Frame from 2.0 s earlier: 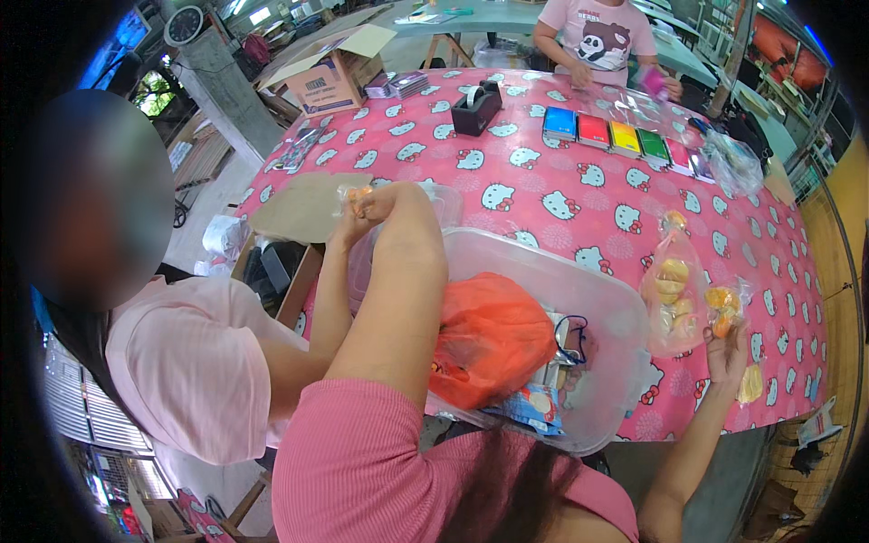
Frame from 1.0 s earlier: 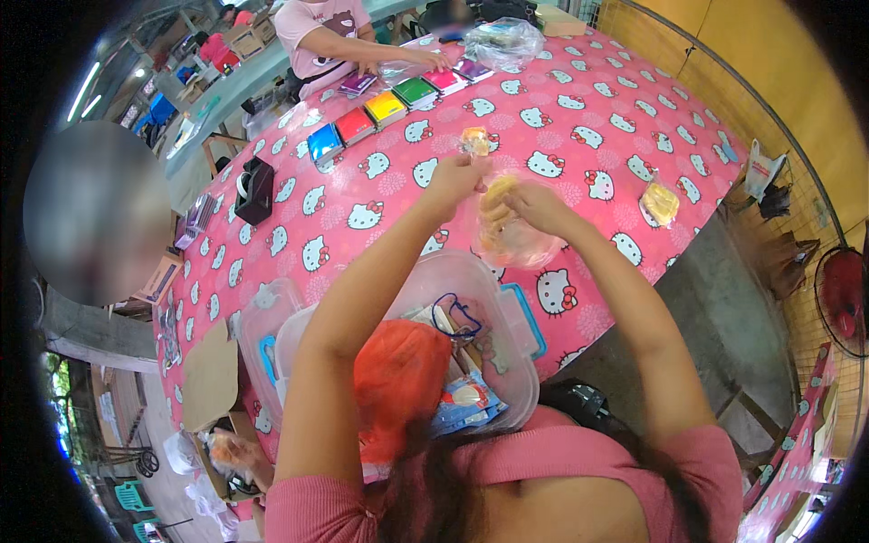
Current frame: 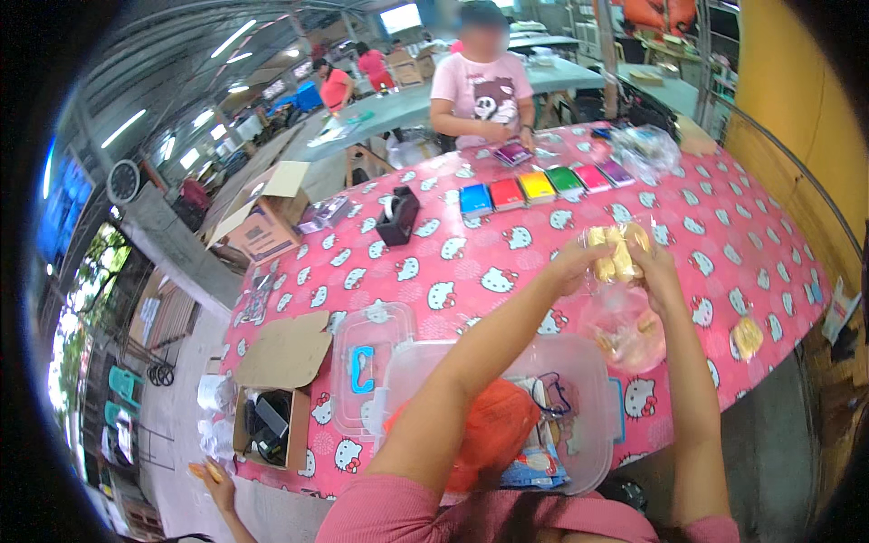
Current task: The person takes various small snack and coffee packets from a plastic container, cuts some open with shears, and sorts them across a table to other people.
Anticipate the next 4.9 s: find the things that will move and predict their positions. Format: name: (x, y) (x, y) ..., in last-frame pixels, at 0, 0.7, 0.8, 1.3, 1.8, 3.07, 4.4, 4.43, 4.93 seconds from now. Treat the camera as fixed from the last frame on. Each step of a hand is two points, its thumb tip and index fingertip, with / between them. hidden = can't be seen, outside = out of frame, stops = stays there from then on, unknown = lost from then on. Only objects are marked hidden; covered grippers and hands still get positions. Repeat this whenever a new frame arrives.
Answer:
translucent pink plastic bag: (623, 327) (617, 331) (628, 330) (621, 326) (631, 332) (576, 315) (580, 312) (582, 311) (583, 323)
clear packet of golden biscuits: (618, 252) (495, 232) (510, 226) (417, 245) stops
small clear packet of golden pastry: (605, 245) (605, 245) (605, 245) (605, 245) (605, 245) (593, 257) (572, 237) stops
clear packet of pale round pastries: hidden hidden hidden hidden hidden hidden (582, 314) (584, 313) (595, 274)
left hand: (600, 241)/(600, 232) (491, 225)/(502, 230) (487, 225)/(498, 242) (605, 313)/(608, 268) (590, 312)/(603, 293) (540, 269)/(537, 274) (550, 304)/(577, 276) (553, 303)/(583, 274) (554, 277)/(566, 259)
right hand: (626, 245)/(624, 243) (633, 301)/(633, 299) (635, 299)/(635, 296) (628, 339)/(627, 320) (608, 355)/(612, 329) (593, 234)/(601, 241) (601, 319)/(596, 312) (601, 319)/(597, 311) (597, 308)/(592, 267)

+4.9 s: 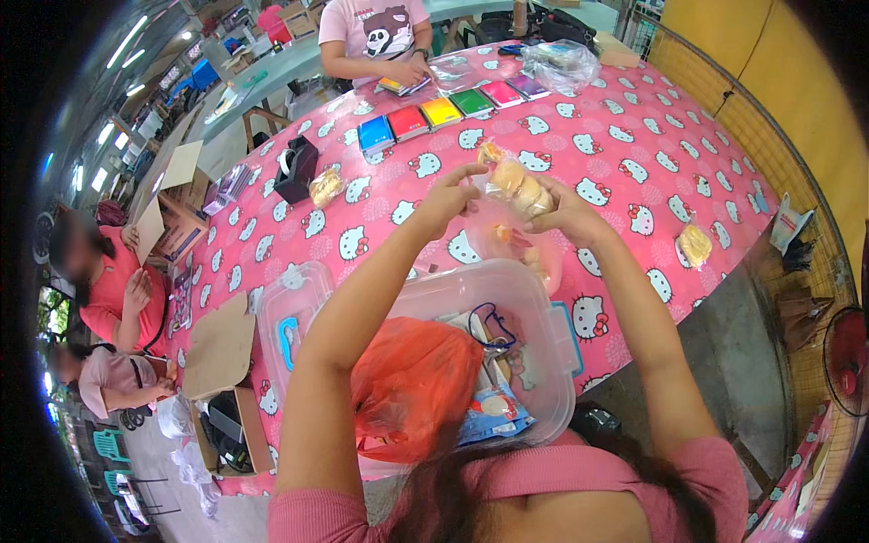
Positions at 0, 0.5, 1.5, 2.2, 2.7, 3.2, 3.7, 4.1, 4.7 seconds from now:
translucent pink plastic bag: (516, 244) (498, 237) (504, 232) (537, 231) (528, 237) stops
clear packet of orange and yellow snacks: hidden hidden hidden (548, 233) (512, 139) (394, 137) (168, 260) (158, 289) (183, 401)
clear packet of pale round pastries: (521, 189) (508, 228) (398, 175) (376, 188) (379, 181) (401, 183) (416, 186) (429, 190) (426, 170)
left hand: (475, 198)/(486, 176) (481, 208)/(480, 206) (392, 158)/(397, 156) (365, 172)/(369, 177) (369, 165)/(375, 167) (393, 160)/(405, 161) (424, 169)/(432, 169) (416, 181)/(421, 175) (419, 162)/(434, 160)
right hand: (530, 225)/(517, 181) (505, 253)/(510, 220) (498, 244)/(490, 232) (533, 232)/(533, 227) (533, 115)/(514, 119) (426, 125)/(426, 111) (218, 212)/(223, 208) (189, 269)/(191, 263) (215, 303)/(201, 267)

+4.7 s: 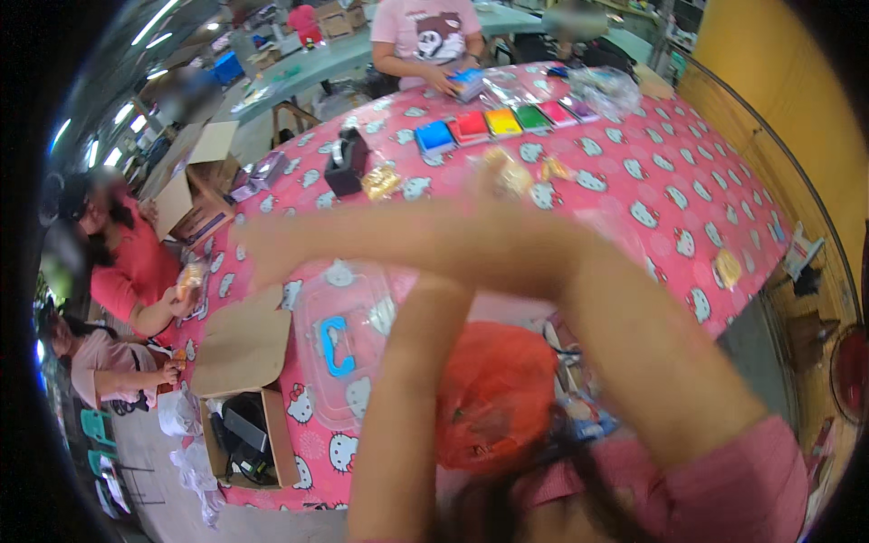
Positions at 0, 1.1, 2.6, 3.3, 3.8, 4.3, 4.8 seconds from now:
translucent pink plastic bag: (611, 238) (611, 238) (549, 234) (635, 254) (590, 321) (590, 335) (590, 335)
clear packet of pale round pastries: (508, 174) (613, 249) (543, 233) (650, 268) (619, 318) (596, 327) hidden
clear packet of yellow biscuits: (728, 267) (745, 271) (680, 314) stops
orange plastic bag of packets: (492, 394) (492, 394) (492, 394) (492, 394) (474, 393) (472, 318) (463, 302)
bunch of gold Kopiko coffee sachets: hidden hidden hidden hidden hidden (473, 409) (512, 366)
left hand: (500, 165)/(509, 166) (592, 184)/(588, 178) (713, 538)/(749, 490) outside/(716, 532) (439, 355)/(441, 345) (442, 194)/(442, 179) (445, 223)/(450, 204)
right hand: (257, 292)/(241, 248) (702, 234)/(725, 215) (591, 282)/(592, 271) (666, 256)/(663, 243) (646, 292)/(642, 274) (523, 431)/(487, 416) (538, 406)/(500, 393)

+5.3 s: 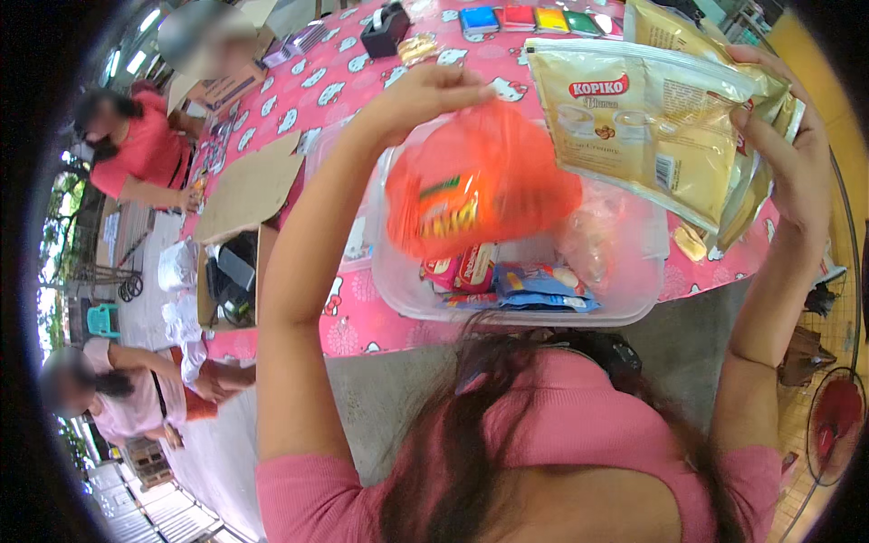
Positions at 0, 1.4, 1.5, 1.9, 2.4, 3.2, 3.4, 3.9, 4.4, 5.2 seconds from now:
orange plastic bag of packets: (478, 181) (483, 254) stops
bunch of gold Kopiko coffee sachets: (699, 115) (614, 212) (613, 211) (583, 212) (624, 213) stops
gold Kopiko coffee sachet: (638, 125) (258, 252) (262, 277) (248, 251) (290, 192) (313, 191) (377, 185) (439, 234) (432, 248) (435, 254)
blue Nescafe coffee sachet: (543, 284) (543, 284) (543, 284) (543, 284) (549, 297) (575, 211) (564, 100) (344, 164) (306, 197) (99, 214)
left hand: (488, 102)/(488, 99) (226, 275)/(216, 279) (232, 294)/(225, 298) (217, 283)/(208, 278) (231, 231)/(224, 218) (259, 220)/(249, 205) (324, 202)/(311, 182) (406, 203)/(402, 180) (416, 194)/(415, 187) (406, 204)/(400, 184)
right hand: (739, 110)/(734, 53) (619, 153)/(616, 133) (616, 152)/(613, 131) (600, 168)/(605, 132) (571, 294)/(563, 289) (618, 174)/(601, 161) (637, 72)/(609, 56) (389, 125)/(370, 128) (359, 149)/(342, 153) (372, 204)/(355, 196)

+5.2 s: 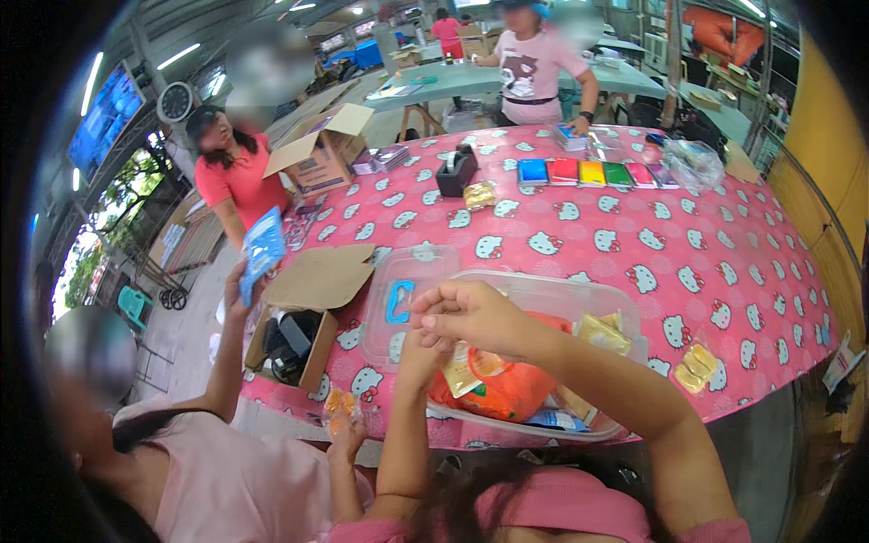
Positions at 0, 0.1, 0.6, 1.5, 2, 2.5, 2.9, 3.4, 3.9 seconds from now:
orange plastic bag of packets: (505, 377) (505, 377) (505, 377) (505, 377) (505, 377) (488, 373) (515, 369) stops
gold Kopiko coffee sachet: (463, 367) (466, 367) (463, 334) (462, 331) (517, 307) (382, 307) (386, 345) (275, 385) (275, 385)
blue Nescafe coffee sachet: (262, 252) (262, 252) (262, 252) (262, 252) (262, 252) (262, 252) (262, 252) (506, 354) (513, 325)
left hand: (450, 326)/(449, 310) (452, 325)/(454, 317) (462, 328)/(464, 318) (460, 333)/(459, 311) (483, 290)/(477, 247) (360, 316)/(355, 309) (375, 306)/(368, 295) (433, 337)/(433, 321) (447, 297)/(443, 251)
right hand: (425, 319)/(416, 311) (458, 323)/(447, 314) (597, 366)/(597, 357) (602, 365)/(602, 355) (589, 314)/(592, 287) (540, 336)/(536, 317) (547, 328)/(543, 316) (523, 350)/(529, 329) (521, 316)/(530, 310)

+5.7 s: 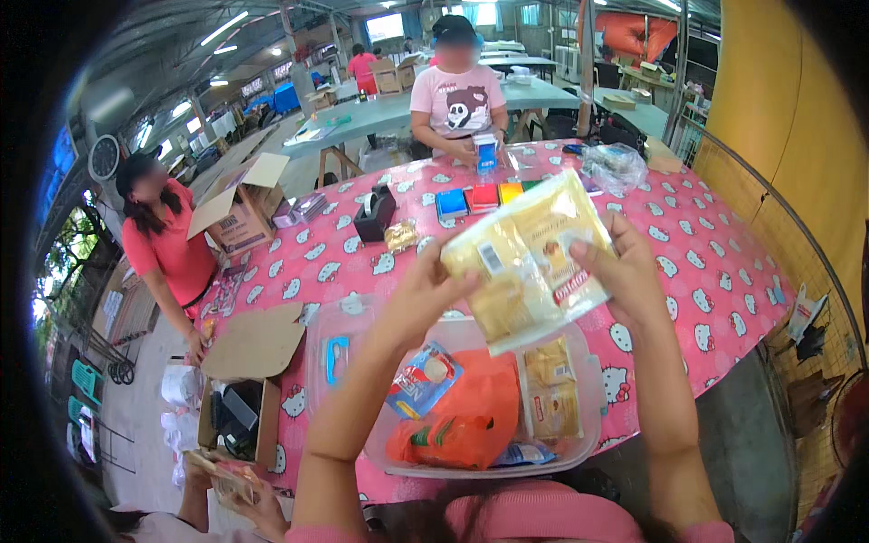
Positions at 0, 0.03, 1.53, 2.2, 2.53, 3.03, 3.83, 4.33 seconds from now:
gold Kopiko coffee sachet: (531, 261) (529, 255) (505, 283) (507, 288) (507, 304) (511, 297) (527, 303) (546, 297)
left hand: (481, 273)/(468, 237) (481, 263)/(470, 231) (498, 257)/(491, 245) (494, 266)/(486, 257) (494, 269)/(488, 260) (488, 275)/(484, 265) (496, 276)/(494, 275) (507, 269)/(504, 269)
right hand: (574, 242)/(580, 229) (572, 241)/(578, 228) (511, 243)/(517, 241) (514, 257)/(512, 254) (510, 256)/(517, 259) (508, 264)/(507, 259) (520, 269)/(524, 263) (637, 360)/(644, 339)

